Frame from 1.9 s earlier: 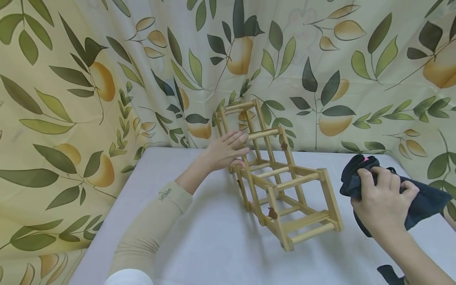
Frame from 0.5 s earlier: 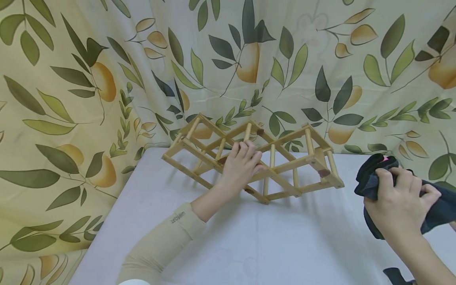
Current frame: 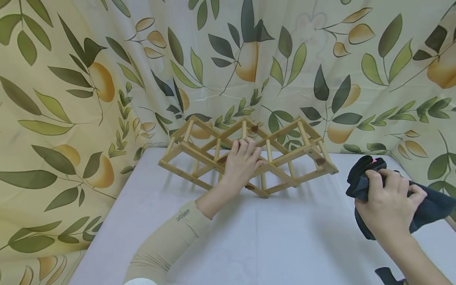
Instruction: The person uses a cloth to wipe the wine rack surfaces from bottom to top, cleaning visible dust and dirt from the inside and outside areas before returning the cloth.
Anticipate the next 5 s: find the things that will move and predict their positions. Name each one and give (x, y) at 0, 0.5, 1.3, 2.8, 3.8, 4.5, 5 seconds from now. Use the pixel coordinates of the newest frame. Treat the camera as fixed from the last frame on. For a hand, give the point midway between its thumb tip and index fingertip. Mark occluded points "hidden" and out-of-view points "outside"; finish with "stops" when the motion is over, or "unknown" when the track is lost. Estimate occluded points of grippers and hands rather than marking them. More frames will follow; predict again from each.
dark navy cloth: (395, 198) (376, 198) (355, 196) (354, 201) (339, 195) (346, 206) (346, 199)
left hand: (267, 158) (269, 158) (273, 169) stops
right hand: (373, 182) (357, 183) (340, 183) (340, 187) (322, 184) (330, 194) (331, 186)

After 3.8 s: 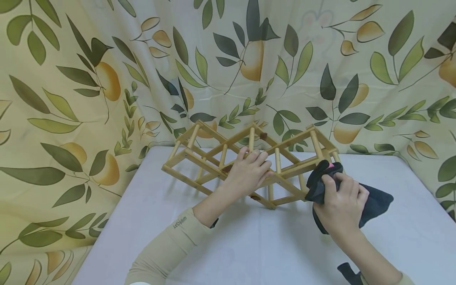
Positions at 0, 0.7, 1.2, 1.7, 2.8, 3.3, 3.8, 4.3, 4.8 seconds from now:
wooden lattice wine rack: (254, 165) (254, 166) (254, 165) (254, 165) (254, 166) (254, 166) (254, 166) (262, 168) (274, 172)
dark navy cloth: (346, 196) (352, 208) (352, 200) (360, 208) (361, 209) (355, 203) (352, 202) (347, 200) (330, 158)
left hand: (277, 169) (277, 170) (277, 170) (277, 170) (268, 163) (212, 148) (212, 163) (219, 169) (229, 175)
right hand: (328, 186) (336, 195) (337, 187) (345, 192) (346, 194) (340, 189) (336, 190) (331, 187) (312, 150)

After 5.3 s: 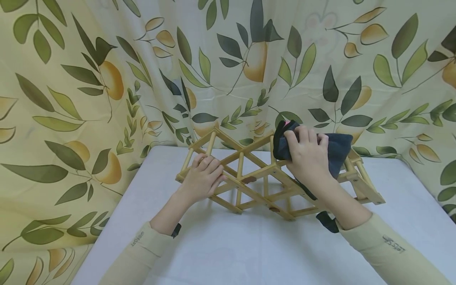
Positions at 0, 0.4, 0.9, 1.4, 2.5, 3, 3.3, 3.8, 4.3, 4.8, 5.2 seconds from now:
dark navy cloth: (313, 154) (315, 157) (309, 156) (306, 154) (310, 156) (312, 156) (311, 156) (312, 156) (317, 152) (334, 160) (337, 178)
left hand: (231, 175) (232, 175) (232, 175) (232, 176) (233, 174) (232, 174) (233, 174) (233, 174) (232, 174) (233, 173) (237, 167)
right hand: (296, 146) (298, 149) (290, 152) (289, 149) (290, 151) (290, 151) (290, 151) (290, 152) (299, 142) (317, 142) (317, 165)

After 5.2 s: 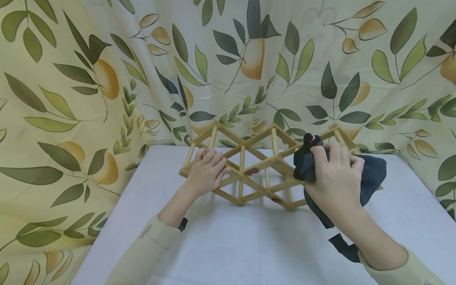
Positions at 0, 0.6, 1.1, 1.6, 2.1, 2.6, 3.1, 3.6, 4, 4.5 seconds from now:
dark navy cloth: (336, 176) (313, 208) (300, 209) (294, 205) (293, 205) (305, 211) (290, 204) (299, 208) stops
right hand: (316, 164) (299, 195) (290, 203) (283, 198) (283, 199) (293, 203) (281, 201) stops

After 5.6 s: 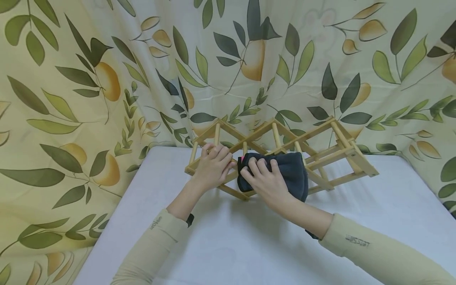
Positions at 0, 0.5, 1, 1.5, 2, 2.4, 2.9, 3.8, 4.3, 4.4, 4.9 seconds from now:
dark navy cloth: (276, 174) (274, 174) (287, 173) (272, 180) (291, 176) (273, 183) (291, 176) (287, 177) (296, 184) (301, 187) (344, 208)
right hand: (260, 171) (257, 168) (270, 170) (257, 177) (272, 173) (258, 179) (273, 172) (271, 173) (278, 183) (282, 186) (324, 201)

